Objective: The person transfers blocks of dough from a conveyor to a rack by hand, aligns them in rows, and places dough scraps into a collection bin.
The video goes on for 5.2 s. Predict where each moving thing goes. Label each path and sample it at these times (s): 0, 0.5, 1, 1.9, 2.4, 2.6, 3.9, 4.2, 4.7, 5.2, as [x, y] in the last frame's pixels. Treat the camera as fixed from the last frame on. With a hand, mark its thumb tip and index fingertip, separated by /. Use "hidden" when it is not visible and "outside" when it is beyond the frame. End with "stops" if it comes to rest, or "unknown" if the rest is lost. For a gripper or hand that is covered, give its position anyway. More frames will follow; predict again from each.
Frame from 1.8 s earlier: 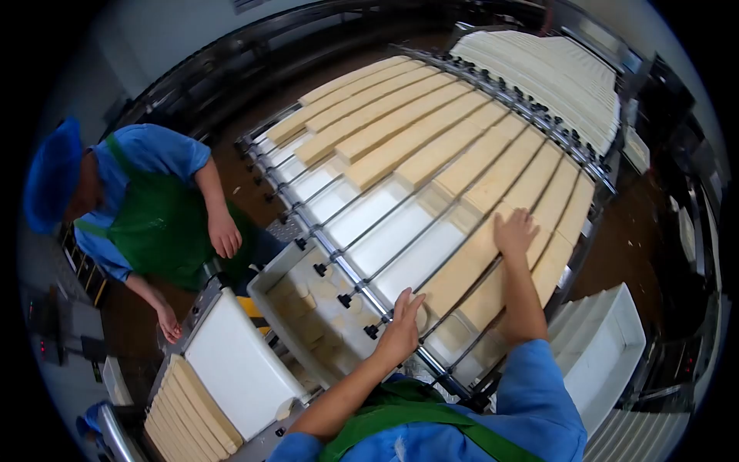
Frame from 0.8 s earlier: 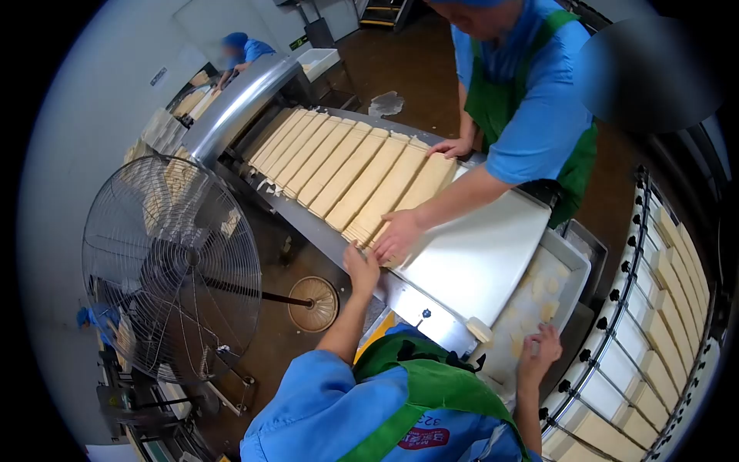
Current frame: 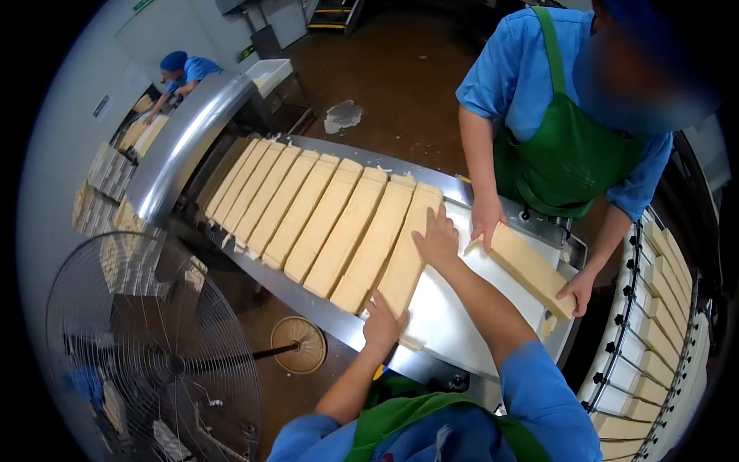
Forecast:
long dough block: [410, 251] [441, 269] [573, 351] [619, 404] [615, 403] [631, 409] stops
long dough block: [373, 245] [373, 245] [373, 245] [373, 245] [373, 245] [373, 245] [426, 267] [485, 294] [611, 361] [640, 386]
dough scrap: hidden hidden hidden hidden [594, 392] [561, 383] hidden hidden hidden hidden
left hand: [408, 313]/[371, 291] [417, 325]/[394, 293] [523, 358]/[541, 331] [601, 411]/[617, 399] [598, 397]/[607, 379] [549, 365]/[552, 345] [410, 338]/[384, 311] [444, 352]/[430, 317] [554, 361]/[572, 334] [613, 382]/[630, 360]
right hand: [415, 234]/[432, 209] [458, 227]/[482, 216] [600, 345]/[612, 359] [634, 402]/[633, 407] [633, 394]/[640, 400] [625, 382]/[631, 380] [428, 220]/[445, 201] [500, 252]/[529, 241] [624, 354]/[630, 365] [645, 378]/[639, 384]

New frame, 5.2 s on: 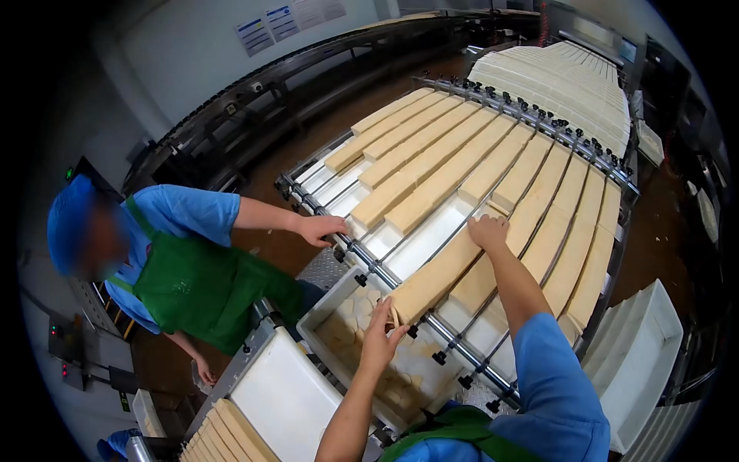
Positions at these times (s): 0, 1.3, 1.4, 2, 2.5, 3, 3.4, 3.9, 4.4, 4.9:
long dough block: [439, 275] [481, 231] stops
long dough block: [254, 443] [254, 443] [254, 443] [259, 431] [259, 438] [278, 403] [320, 352] [413, 248] [467, 233] [467, 233]
left hand: [406, 327]/[387, 297] [332, 424]/[313, 415] [306, 444]/[289, 439] outside outside [293, 450]/[270, 444] [312, 394]/[281, 378] [373, 295]/[361, 274] [373, 309]/[362, 291] [369, 436]/[359, 426]
right hand: [473, 218]/[484, 220] [382, 356]/[386, 353] [362, 379]/[364, 377] [263, 453]/[253, 446] [216, 424]/[211, 407] [262, 383]/[270, 357] [347, 302]/[381, 278] [440, 226]/[454, 216] [407, 323]/[409, 296] [405, 360]/[407, 345]

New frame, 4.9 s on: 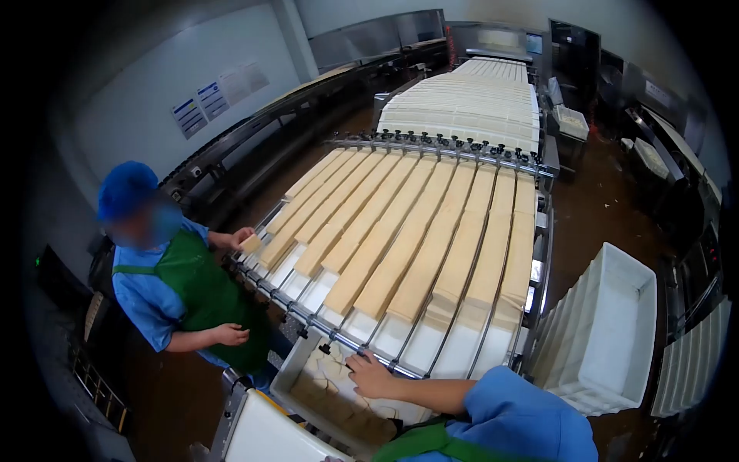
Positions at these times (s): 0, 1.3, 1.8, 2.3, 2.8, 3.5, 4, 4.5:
left hand: outside/[337, 457] [367, 451]/[363, 449] [365, 452]/[363, 451] [366, 450]/[362, 451] [363, 453]/[361, 453] outside/[349, 460] outside outside
right hand: [357, 391]/[355, 377] [361, 374]/[361, 373] [360, 375]/[361, 372] [325, 385]/[312, 374] outside [490, 419]/[463, 403] [287, 455]/[284, 452] outside/[223, 459]

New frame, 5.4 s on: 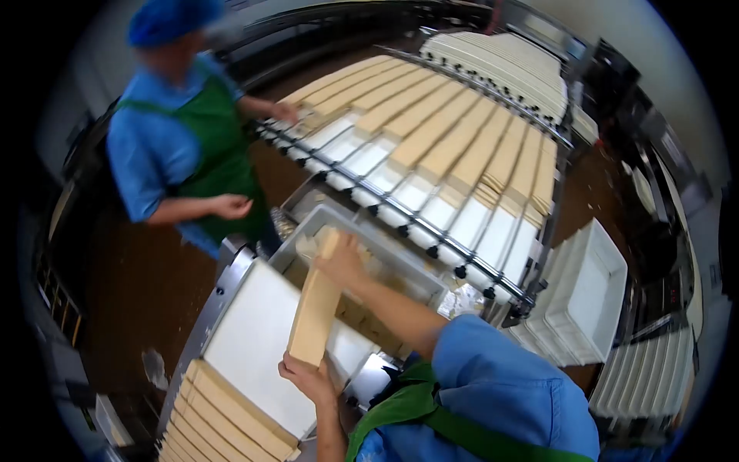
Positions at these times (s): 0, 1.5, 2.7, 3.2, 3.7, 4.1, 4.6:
long dough block: [316, 298] [532, 238] hidden hidden [536, 219] stops
long dough block: hidden hidden [234, 413] [229, 410] [234, 405] [266, 353] [276, 336]
left hand: [319, 361]/[287, 351] [509, 298]/[516, 290] [293, 422]/[278, 444] [288, 429]/[271, 444] [295, 423]/[273, 438] [306, 389]/[275, 393] [312, 380]/[281, 388]
right hand: [317, 260]/[341, 233] [533, 212]/[540, 200] [379, 299]/[378, 291] [240, 372]/[226, 349] [206, 382]/[197, 357] [253, 310]/[255, 274] [255, 311]/[257, 276]

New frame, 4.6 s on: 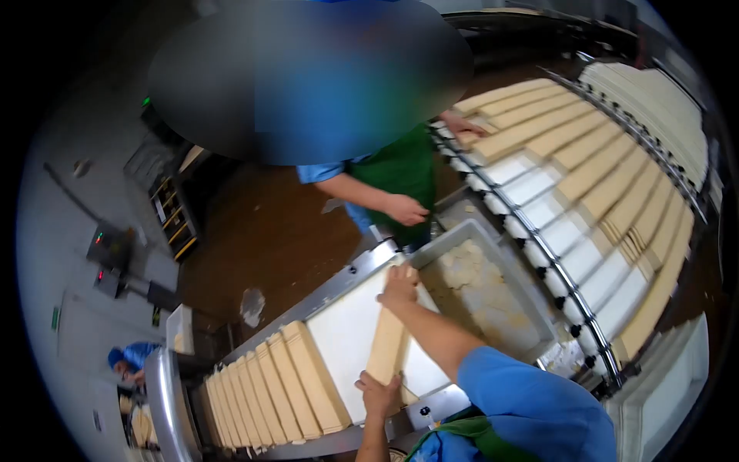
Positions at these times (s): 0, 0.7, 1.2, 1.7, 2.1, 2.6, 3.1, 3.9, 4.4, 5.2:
long dough block: [389, 329] [609, 319] [633, 302] [637, 289] [632, 289] [640, 280] stops
long dough block: [294, 387] [294, 387] [294, 387] [294, 387] [294, 387] [294, 387] [319, 372] [334, 369] [451, 314] [616, 275]
left hand: [401, 378]/[369, 373] [558, 369]/[565, 335] [597, 359]/[606, 334] [597, 328]/[612, 304] [525, 332]/[512, 306] [356, 416]/[336, 423] [352, 416]/[324, 420] [360, 415]/[335, 410] [425, 367]/[400, 349] [585, 323]/[585, 291]
right hand: [378, 300]/[392, 269] [627, 279]/[637, 279] [641, 265]/[645, 268] [633, 268]/[649, 261] [617, 257]/[632, 241] [510, 299]/[515, 299] [346, 373]/[346, 370] [315, 332]/[323, 309] [471, 275]/[501, 260] [628, 236]/[635, 237]

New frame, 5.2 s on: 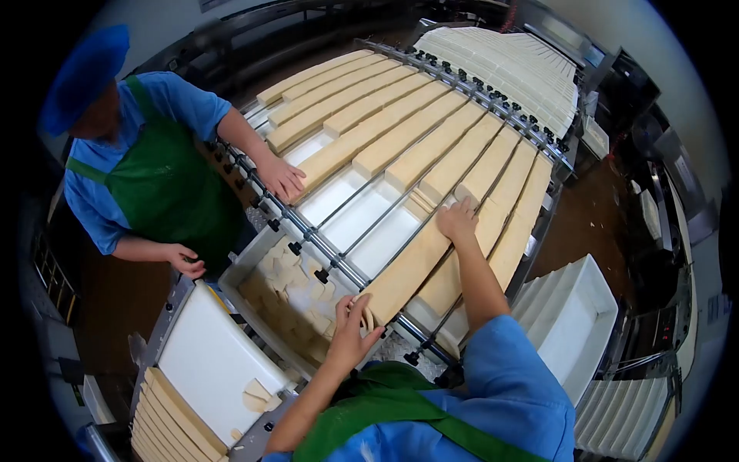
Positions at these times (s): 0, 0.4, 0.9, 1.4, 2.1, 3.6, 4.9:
long dough block: [410, 268] [425, 250] [428, 245] [434, 237] stops
long dough block: [176, 423] [176, 423] [176, 423] [176, 423] [187, 407] [272, 319] [386, 232]
dough scrap: [367, 318] [384, 300] [341, 293] [290, 383] hidden hidden hidden
left hand: [379, 328]/[366, 295] [396, 312]/[386, 279] [345, 307]/[336, 279] [272, 379]/[257, 387] [216, 447]/[206, 459] [241, 376]/[213, 357] [365, 276]/[356, 247]
right hand: [445, 207]/[459, 205] [456, 206]/[469, 195] [452, 197]/[471, 185] [350, 261]/[354, 236] [209, 411]/[203, 407] [272, 282]/[306, 263] [435, 288]/[445, 276]

